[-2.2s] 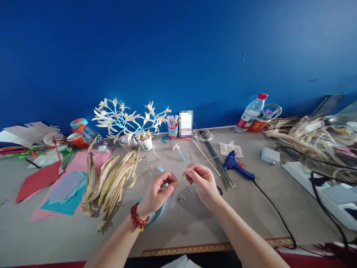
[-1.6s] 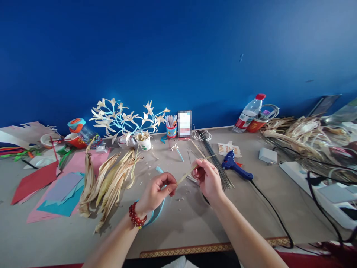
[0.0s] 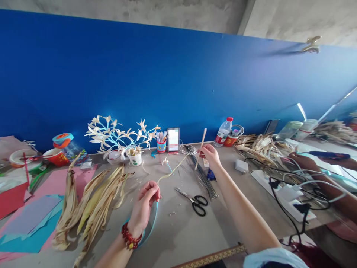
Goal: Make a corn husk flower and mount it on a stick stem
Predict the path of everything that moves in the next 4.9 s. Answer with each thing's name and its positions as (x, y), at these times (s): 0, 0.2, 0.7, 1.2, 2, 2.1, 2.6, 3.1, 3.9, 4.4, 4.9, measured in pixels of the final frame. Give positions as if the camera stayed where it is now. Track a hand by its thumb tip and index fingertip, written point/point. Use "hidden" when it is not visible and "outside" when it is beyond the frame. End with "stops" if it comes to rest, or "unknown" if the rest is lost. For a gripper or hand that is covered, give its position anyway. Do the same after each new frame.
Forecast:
thin corn husk strip: (176, 168) (179, 164) (157, 168) (167, 196) (137, 159) (133, 166) hidden (152, 161) (180, 167) (175, 167) (179, 171)
wooden stick: (208, 150) (210, 147) (211, 156) (164, 201) (148, 199) (147, 201) (144, 200) (146, 194) (163, 189) (163, 187) (165, 186)
left hand: (158, 187)/(157, 192) (158, 186)/(157, 192) (156, 186)/(154, 190) (152, 195)/(151, 196) (136, 197)/(134, 200) (135, 198)/(134, 201) (133, 191)/(132, 196) (142, 183)/(141, 190) (161, 198)/(161, 202) (167, 194)/(166, 194) (165, 199)/(162, 203)

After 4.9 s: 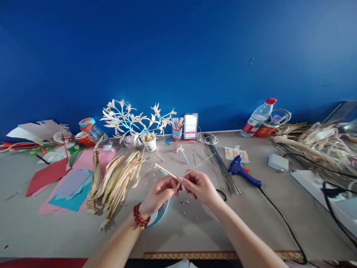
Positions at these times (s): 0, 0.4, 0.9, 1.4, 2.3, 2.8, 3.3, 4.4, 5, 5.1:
thin corn husk strip: (196, 166) (192, 167) (188, 167) (189, 193) (191, 156) stops
wooden stick: (177, 178) (178, 180) (179, 180) (207, 157) (197, 167) (208, 156) (205, 156) (189, 174) (210, 163) (209, 161)
left hand: (177, 189)/(175, 193) (178, 185)/(178, 189) (178, 183)/(177, 185) (166, 173)/(166, 173) (188, 186)/(186, 189) (192, 194)/(192, 198) (186, 188)/(187, 192) (188, 190)/(186, 196) (181, 188)/(182, 189) (179, 187)/(180, 186)
right hand: (178, 178)/(184, 186) (178, 179)/(184, 188) (179, 178)/(186, 186) (207, 159)/(205, 163) (188, 168)/(191, 169) (206, 163)/(209, 165) (203, 155)/(200, 163) (185, 175)/(181, 180) (206, 157)/(200, 160) (207, 157)/(200, 160)

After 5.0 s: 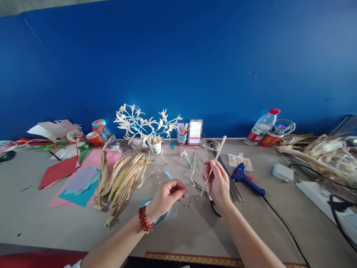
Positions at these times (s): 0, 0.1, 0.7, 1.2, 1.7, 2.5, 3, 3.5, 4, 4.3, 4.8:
wooden stick: (213, 166) (213, 165) (202, 165) (199, 165) (203, 166) (204, 163) (209, 163) (210, 164) (203, 166) (199, 170) (212, 169)
left hand: (185, 189)/(185, 191) (183, 188)/(184, 187) (196, 183)/(193, 187) (194, 183)/(194, 189) (196, 184)/(194, 188) (191, 185)/(191, 177) (189, 182)/(189, 183) (193, 185)/(191, 190) (192, 187)/(191, 193) (193, 188)/(192, 193) (190, 191)/(189, 194)
right hand: (210, 161)/(204, 163) (211, 160)/(204, 163) (198, 166)/(193, 171) (195, 170)/(191, 174) (198, 169)/(193, 174) (196, 167)/(192, 170) (198, 165)/(194, 169) (195, 167)/(193, 175) (195, 166)/(192, 176) (193, 167)/(190, 174) (205, 166)/(206, 163)

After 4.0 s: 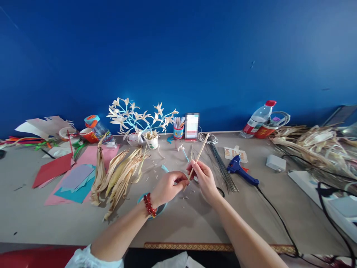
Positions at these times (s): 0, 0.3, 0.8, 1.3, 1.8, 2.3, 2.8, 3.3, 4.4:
thin corn husk strip: (191, 153) (191, 153) (191, 153) (192, 159) (197, 154) (192, 163) (188, 169) (198, 165) (186, 157)
wooden stick: (197, 160) (193, 164) (207, 162) (207, 166) (209, 163) (204, 158) (204, 158) (204, 158) (206, 165)
left hand: (188, 181)/(187, 187) (188, 182)/(188, 186) (186, 185)/(185, 188) (190, 169)/(187, 169) (183, 167)/(182, 174) (182, 175)/(182, 181) (180, 176)/(179, 182) (180, 176)/(179, 180) (173, 167)/(172, 173)
right hand: (190, 161)/(187, 170) (189, 161)/(185, 168) (201, 160)/(201, 157) (202, 166)/(202, 160) (205, 165)/(203, 158) (185, 168)/(184, 168) (187, 164)/(186, 171) (197, 157)/(195, 169) (204, 163)/(204, 160)

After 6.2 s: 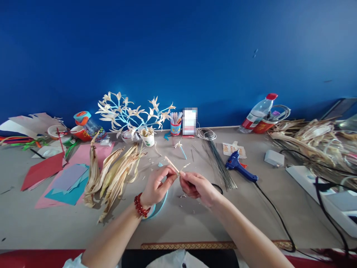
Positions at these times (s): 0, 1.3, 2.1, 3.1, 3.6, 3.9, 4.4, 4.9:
thin corn husk strip: (186, 166) (185, 164) (185, 163) (192, 164) (185, 162) (182, 175) (189, 170) (193, 157)
wooden stick: (183, 176) (186, 175) (184, 177) (194, 175) (183, 178) (189, 183) (199, 174) (196, 168)
left hand: (176, 175)/(178, 181) (174, 174)/(177, 177) (175, 176)/(179, 179) (173, 171)/(174, 176) (176, 176)/(178, 177) (175, 176)/(177, 180) (177, 174)/(179, 172) (173, 172)/(175, 175)
right hand: (180, 172)/(189, 188) (184, 172)/(191, 189) (181, 173)/(190, 189) (192, 166)/(194, 184) (178, 174)/(186, 189) (182, 171)/(191, 192) (196, 162)/(200, 183) (193, 164)/(195, 180)

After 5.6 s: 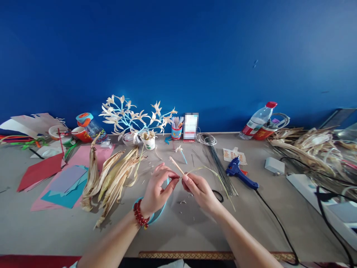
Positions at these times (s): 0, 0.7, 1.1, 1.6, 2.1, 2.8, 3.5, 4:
thin corn husk strip: (204, 168) (190, 167) (183, 171) (181, 171) (178, 175) (184, 174) (179, 154) (180, 160)
wooden stick: (187, 179) (185, 184) (189, 189) (191, 190) (194, 188) (204, 188) (212, 165) (220, 174)
left hand: (176, 179)/(178, 181) (176, 179)/(178, 183) (175, 178)/(176, 182) (173, 176)/(175, 180) (170, 172)/(174, 176) (171, 171)/(173, 175) (171, 173)/(172, 175) (176, 178)/(177, 182)
right hand: (183, 176)/(187, 190) (180, 177)/(188, 194) (183, 177)/(193, 196) (186, 178)/(196, 196) (192, 177)/(201, 196) (202, 172)/(208, 192) (211, 162)/(206, 160) (178, 175)/(180, 181)

